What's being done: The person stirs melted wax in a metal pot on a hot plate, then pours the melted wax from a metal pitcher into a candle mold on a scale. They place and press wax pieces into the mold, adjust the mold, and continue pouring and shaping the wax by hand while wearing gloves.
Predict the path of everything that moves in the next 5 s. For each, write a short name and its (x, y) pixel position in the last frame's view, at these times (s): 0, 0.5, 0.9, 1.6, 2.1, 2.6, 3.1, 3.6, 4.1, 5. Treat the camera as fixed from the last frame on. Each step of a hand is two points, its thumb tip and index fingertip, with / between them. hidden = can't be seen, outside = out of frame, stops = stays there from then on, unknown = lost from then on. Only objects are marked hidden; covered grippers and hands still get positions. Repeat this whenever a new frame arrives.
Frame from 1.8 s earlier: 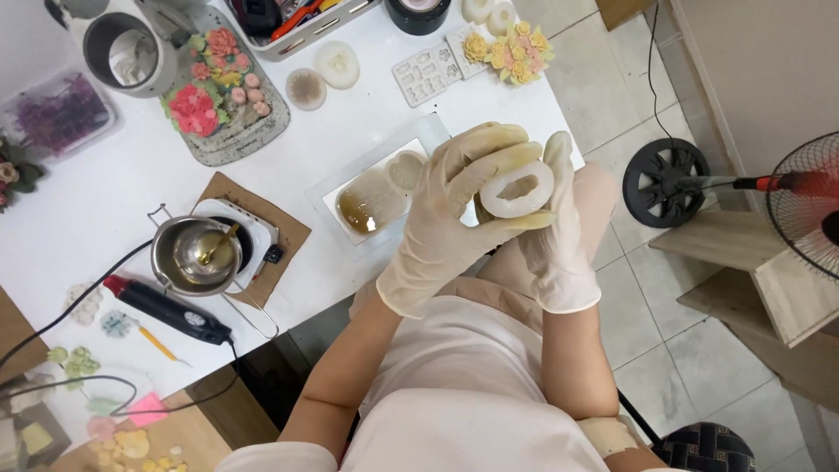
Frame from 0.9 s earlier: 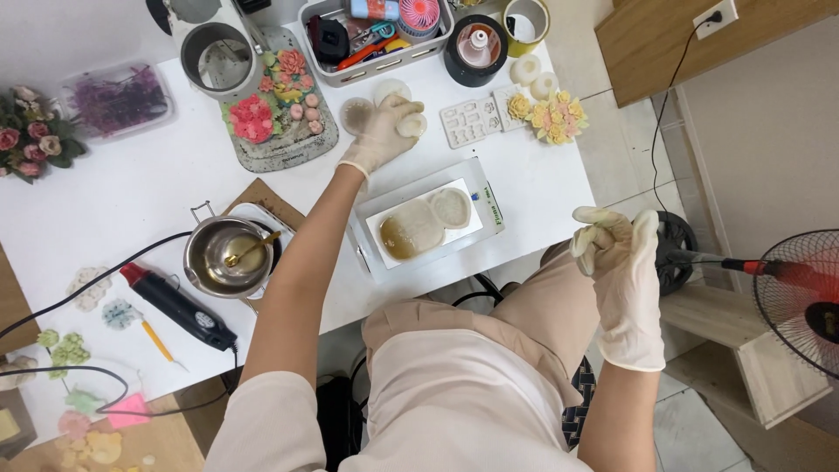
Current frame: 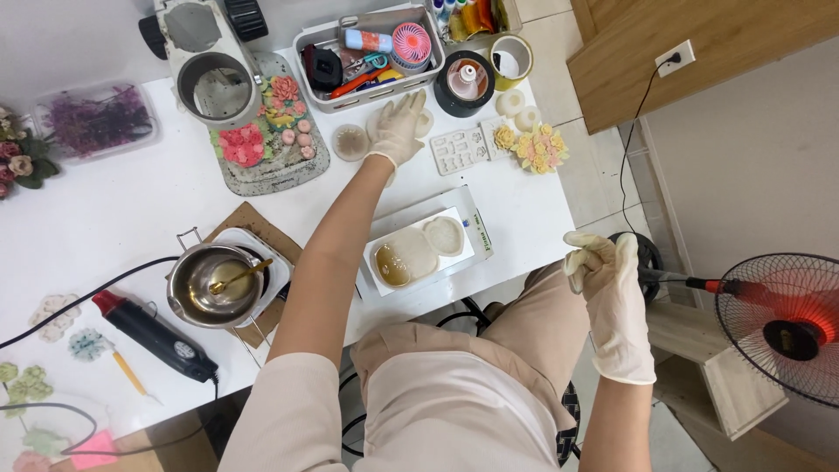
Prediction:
small round white silicone mold: (422, 122) (430, 149) stops
translucent rectangular silicone mold: (405, 257) (405, 257) (405, 257) (405, 257) (405, 257) (405, 257) (405, 257) (427, 278) stops
left hand: (420, 142)/(422, 92) (388, 166)/(363, 123) (395, 277)/(330, 235) (403, 346)/(340, 297) (404, 331)/(335, 290) (418, 336)/(363, 281) (429, 315)/(371, 270) (441, 307)/(387, 252) (442, 304)/(394, 253) (440, 307)/(398, 256)
right hand: (636, 235)/(568, 243) (615, 231)/(553, 242) (554, 257)/(511, 268) (470, 301)/(447, 310) (466, 306)/(447, 317) (467, 296)/(450, 304) (480, 287)/(478, 285) (472, 282)/(470, 286) (465, 282)/(462, 285) (463, 282)/(461, 284)

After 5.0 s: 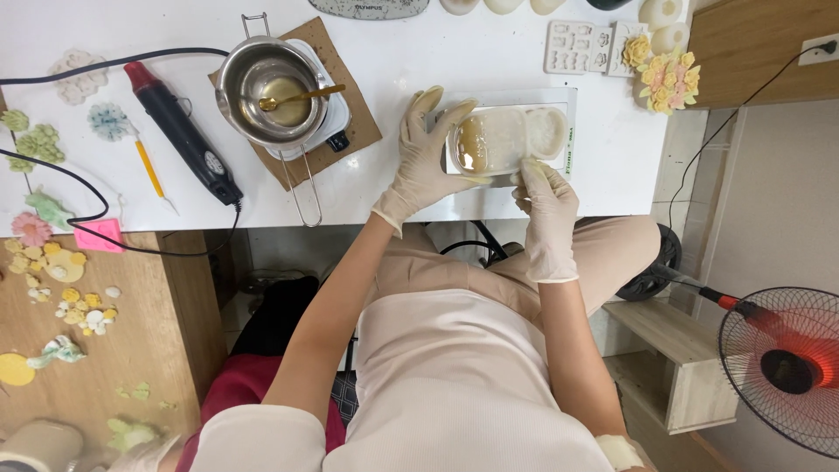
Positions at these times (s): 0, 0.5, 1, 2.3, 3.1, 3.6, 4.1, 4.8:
left hand: (489, 186)/(469, 106) (488, 185)/(468, 108) (486, 183)/(469, 108) (485, 187)/(462, 102) (484, 190)/(457, 100) (485, 98)/(485, 90) (497, 116)/(490, 104) (492, 118)/(493, 110)
right hand: (527, 164)/(522, 167) (527, 164)/(522, 165) (522, 165)/(517, 164) (511, 167)/(521, 160) (512, 163)/(517, 162) (520, 165)/(515, 172) (512, 164)/(507, 170) (512, 163)/(513, 167)

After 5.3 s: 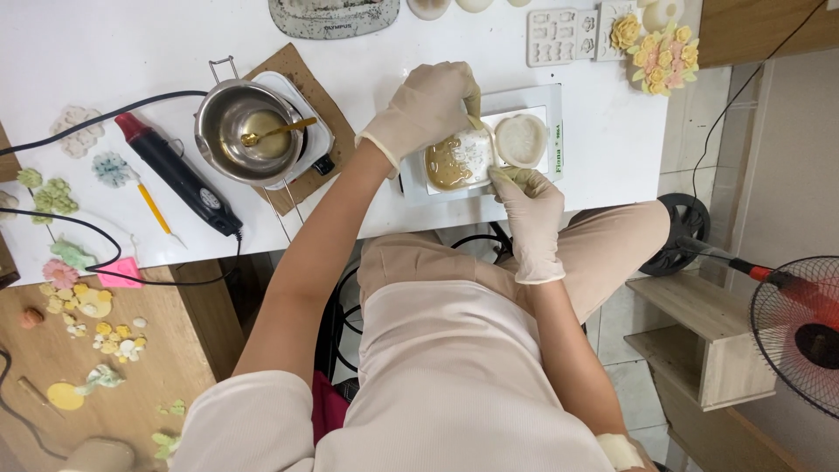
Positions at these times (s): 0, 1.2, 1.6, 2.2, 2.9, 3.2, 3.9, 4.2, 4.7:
left hand: (466, 126)/(467, 119) (463, 131)/(485, 119) (463, 127)/(478, 124) (458, 129)/(486, 122) (458, 128)/(471, 120) (458, 127)/(470, 117) (459, 124)/(473, 114) (461, 120)/(468, 112) (458, 123)/(466, 115)
right hand: (495, 173)/(497, 173) (488, 172)/(498, 164) (484, 174)/(495, 162) (486, 173)/(493, 164) (491, 171)/(499, 152) (488, 175)/(498, 157) (489, 167)/(498, 155) (494, 164)/(506, 150) (497, 164)/(509, 146)

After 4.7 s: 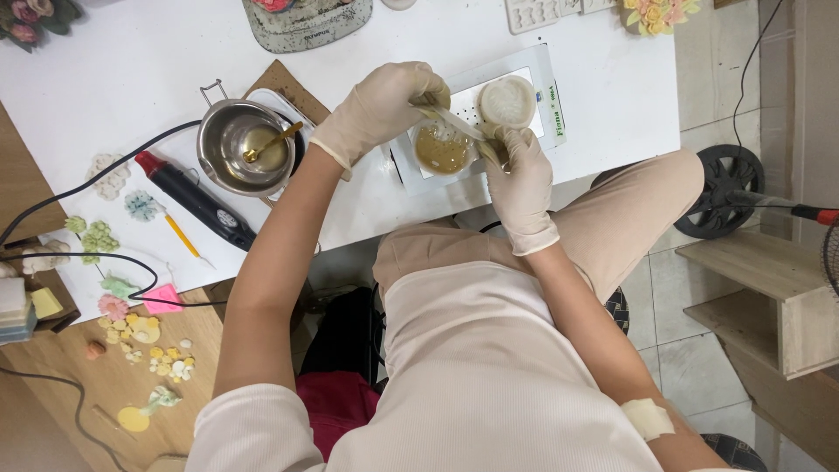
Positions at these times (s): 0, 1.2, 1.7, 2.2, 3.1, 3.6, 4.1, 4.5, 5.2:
translucent rectangular silicone mold: (446, 142) (446, 138) (446, 137) (454, 129) (452, 130) (452, 131) (452, 128) stops
flat round silicone mold: (507, 102) (507, 102) (507, 102) (486, 101) (488, 99) stops
left hand: (436, 112)/(443, 103) (432, 116)/(445, 103) (433, 114)/(450, 107) (443, 103)/(458, 92) (455, 95)/(462, 80) (457, 92)/(466, 82) (409, 104)/(412, 48) (247, 197)/(232, 189) (257, 217)/(274, 215)
right hand: (484, 148)/(495, 128) (483, 132)/(487, 111) (523, 115)/(543, 76) (512, 113)/(518, 83) (486, 129)/(498, 118) (484, 126)/(495, 120) (480, 129)/(493, 122) (484, 133)/(495, 127) (486, 127)/(500, 121)

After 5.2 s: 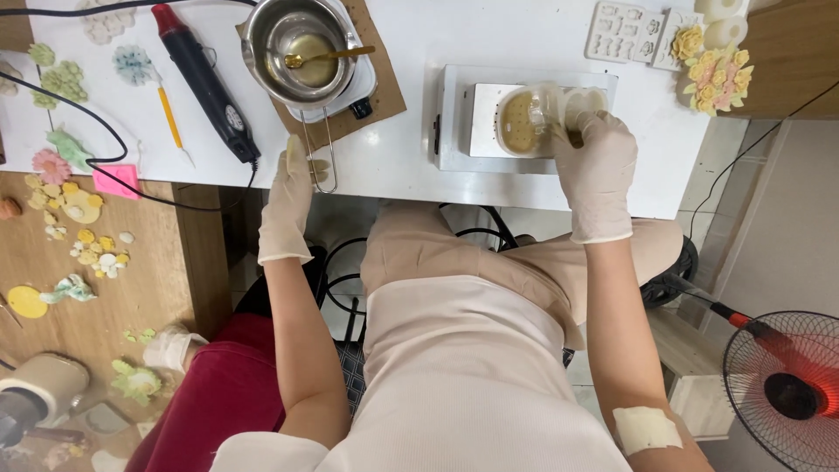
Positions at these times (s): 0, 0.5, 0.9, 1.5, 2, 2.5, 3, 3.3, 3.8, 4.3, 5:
translucent rectangular silicone mold: (528, 119) (531, 116) (523, 114) (521, 108) (518, 104) (522, 105) stops
gold spoon: (329, 55) (329, 55) (329, 55) (302, 50) (288, 62) (285, 60) (297, 65) (296, 59) (300, 80) (295, 72) (314, 64)
left hand: (293, 142)/(302, 151) (303, 125)/(353, 137) (310, 123)/(340, 139) (383, 59)/(370, 24) (293, 74)/(277, 56) (250, 62)/(241, 86) (250, 74)/(295, 85) (244, 68)/(316, 86) (248, 90)/(312, 117) (261, 84)/(290, 111) (295, 92)/(305, 106)
right hand: (556, 130)/(571, 128) (557, 129)/(572, 129) (553, 122)/(566, 120) (551, 111)/(564, 112) (546, 114)/(557, 110) (549, 112)/(563, 110) (549, 117)/(564, 113) stops

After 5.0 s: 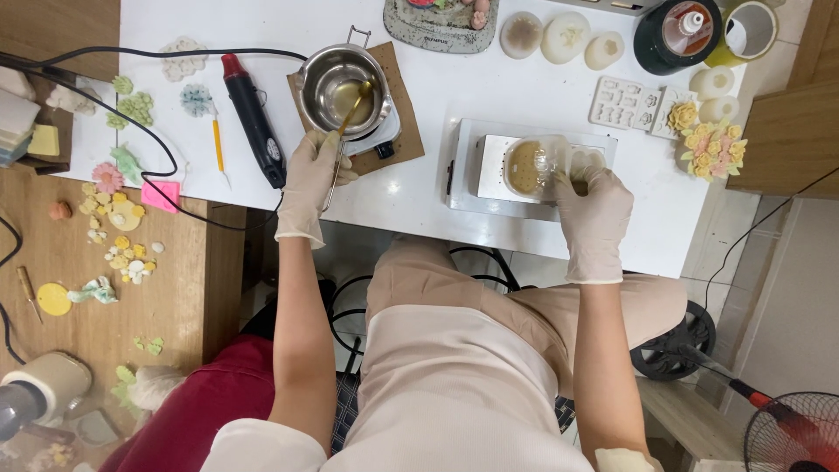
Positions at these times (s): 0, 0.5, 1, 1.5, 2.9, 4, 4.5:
steel melting pot with wire handle: (343, 93) (356, 99) (412, 99) (481, 108) (536, 114) stops
gold spoon: (354, 109) (356, 108) (407, 106) (476, 113) (528, 129) stops
left hand: (335, 132)/(342, 144) (347, 145)/(343, 158) (387, 167)/(378, 172) (443, 172)/(428, 169) (486, 174)/(478, 172) (478, 178)/(475, 173) (475, 181)/(474, 174)

